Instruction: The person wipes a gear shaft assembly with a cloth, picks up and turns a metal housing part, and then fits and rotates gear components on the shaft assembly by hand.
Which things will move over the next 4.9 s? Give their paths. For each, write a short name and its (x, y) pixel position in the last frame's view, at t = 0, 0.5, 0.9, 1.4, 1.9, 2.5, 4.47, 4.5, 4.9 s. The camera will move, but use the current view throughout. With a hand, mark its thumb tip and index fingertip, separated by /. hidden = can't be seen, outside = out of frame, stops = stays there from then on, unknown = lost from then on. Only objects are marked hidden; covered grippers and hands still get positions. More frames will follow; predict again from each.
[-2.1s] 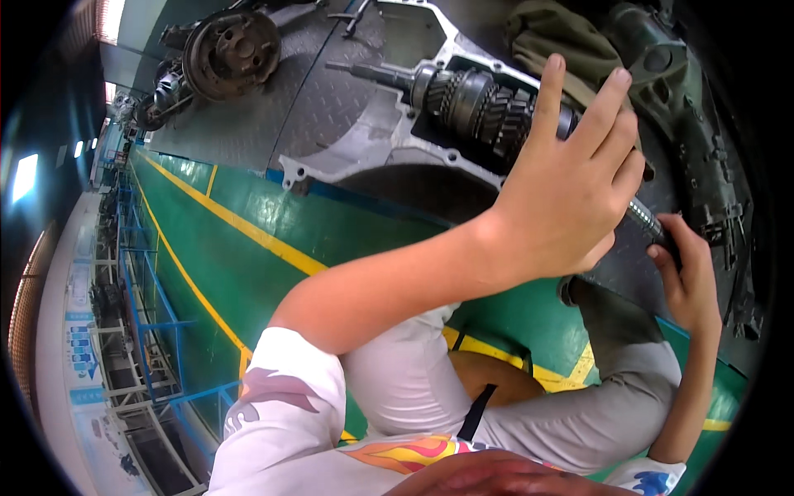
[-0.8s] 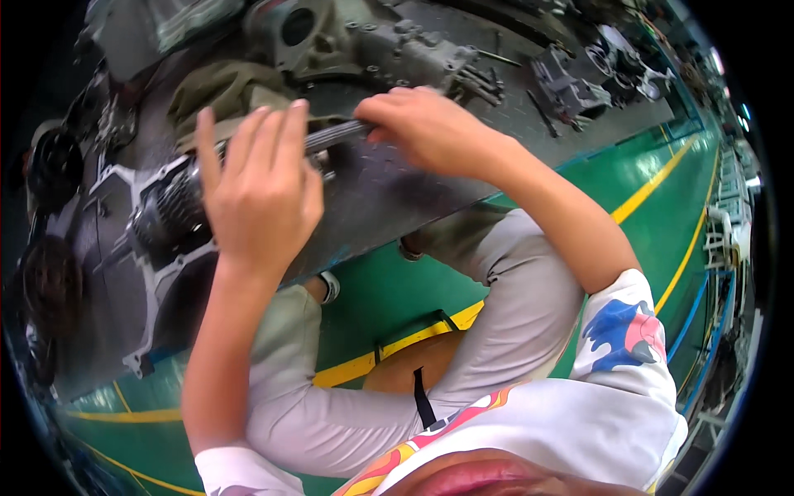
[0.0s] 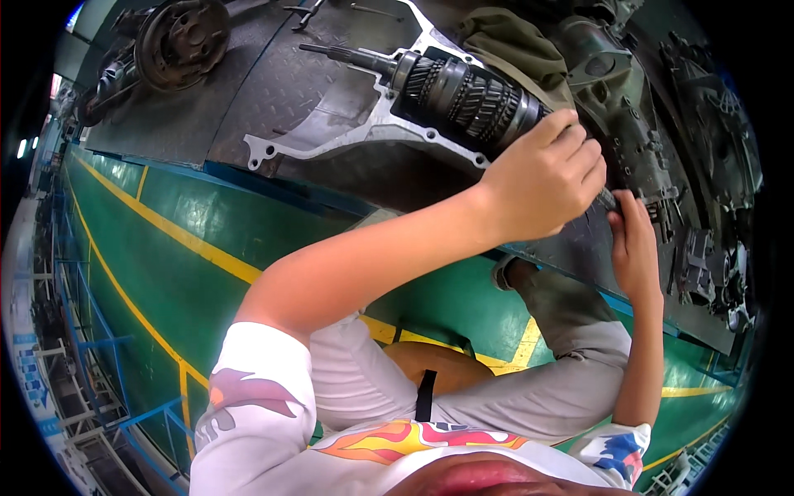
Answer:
left hand: (576, 179)/(588, 161) (574, 187)/(582, 173) (569, 182)/(591, 160) (427, 72)/(433, 35) (410, 62)/(424, 41) (407, 66)/(440, 54) (398, 69)/(436, 48) stops
right hand: (615, 211)/(614, 196) (613, 209)/(616, 200) (600, 197)/(604, 182) (607, 212)/(609, 189) (591, 201)/(600, 141) (572, 201)/(585, 132) (574, 195)/(592, 145) stops

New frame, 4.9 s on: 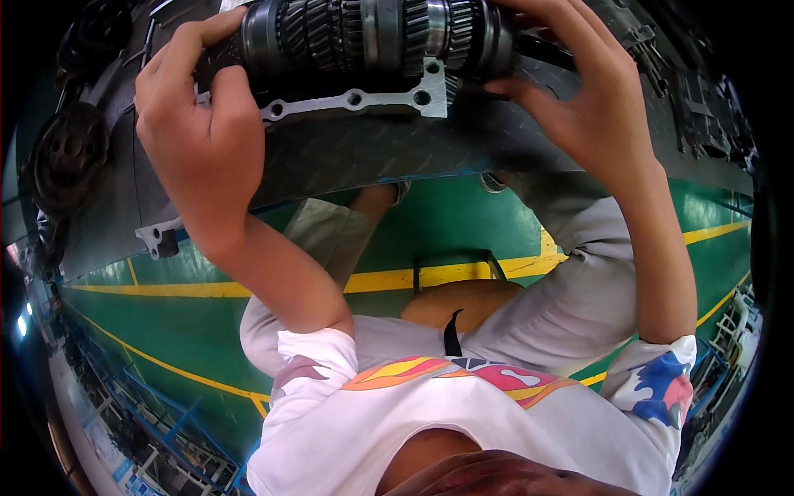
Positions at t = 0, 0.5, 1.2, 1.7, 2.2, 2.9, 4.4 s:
steel gear shaft assembly: (378, 33) (371, 28) (379, 27) (382, 28) (377, 28) (379, 27) (349, 14)
left hand: (213, 71)/(234, 17) (258, 50)/(269, 1) (259, 45)/outside (265, 60)/outside (281, 61)/(289, 0) outside (259, 12)/(256, 2)
right hand: (515, 79)/(504, 2) (494, 76)/outside (499, 82)/(495, 7) (506, 89)/(505, 7) (491, 84)/outside (481, 71)/(497, 9) (451, 61)/(458, 9)

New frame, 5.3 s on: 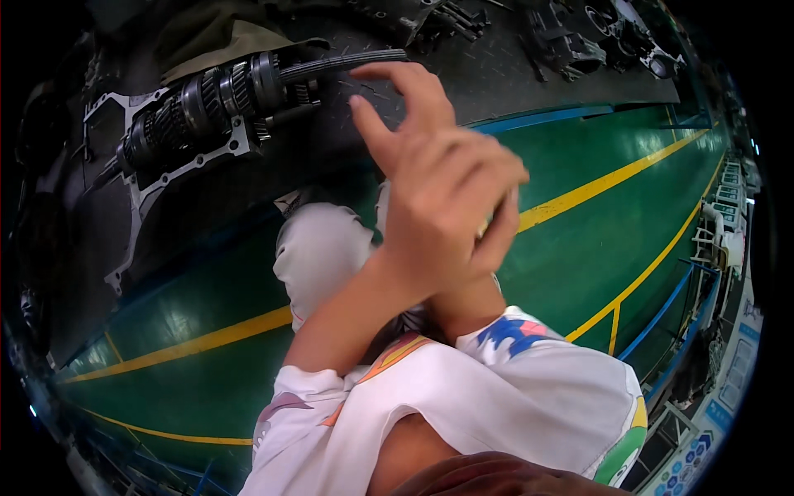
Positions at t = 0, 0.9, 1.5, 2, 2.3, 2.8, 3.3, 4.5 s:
left hand: (504, 188)/(517, 174) (450, 237)/(435, 229) (419, 290)/(428, 227) (400, 277)/(427, 214) (399, 266)/(424, 213) (401, 268)/(425, 210) (402, 273)/(427, 211) (403, 276)/(426, 213)
right hand: (356, 96)/(363, 76) (368, 254)/(350, 239) (395, 281)/(380, 268) (400, 275)/(385, 261) (402, 276)/(387, 263) (405, 277)/(389, 264) (405, 274)/(390, 261) (401, 272)/(389, 260)

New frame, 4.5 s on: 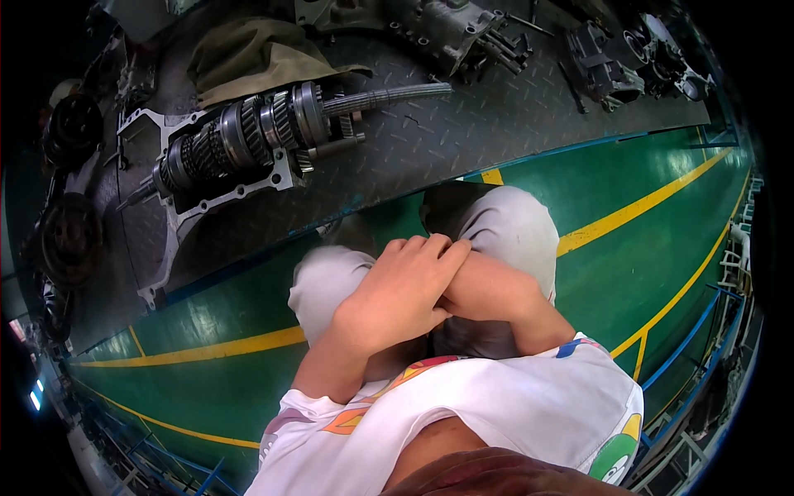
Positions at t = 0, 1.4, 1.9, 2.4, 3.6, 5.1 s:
left hand: (439, 309)/(465, 248) (440, 309)/(466, 249) (440, 309)/(467, 249) (439, 311)/(467, 249) (447, 298)/(468, 252) (466, 228)/(381, 141)
right hand: (437, 304)/(425, 292) (437, 304)/(422, 292) (432, 298)/(415, 287) (434, 302)/(418, 290) (448, 301)/(435, 283) (376, 124)/(354, 86)

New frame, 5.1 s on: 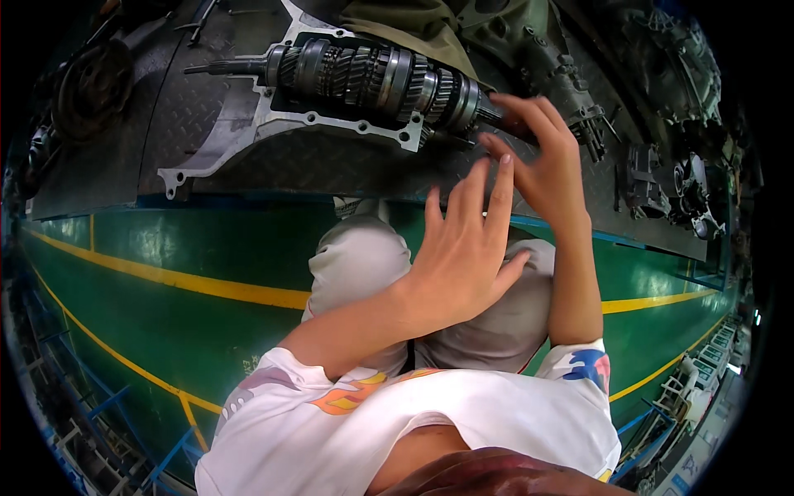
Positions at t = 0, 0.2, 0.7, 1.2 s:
left hand: (520, 258)/(507, 161) (514, 265)/(509, 169) (516, 273)/(507, 171) (506, 271)/(508, 170)
right hand: (492, 142)/(496, 104) (475, 128)/(480, 75) (465, 136)/(473, 75) (451, 135)/(471, 75)

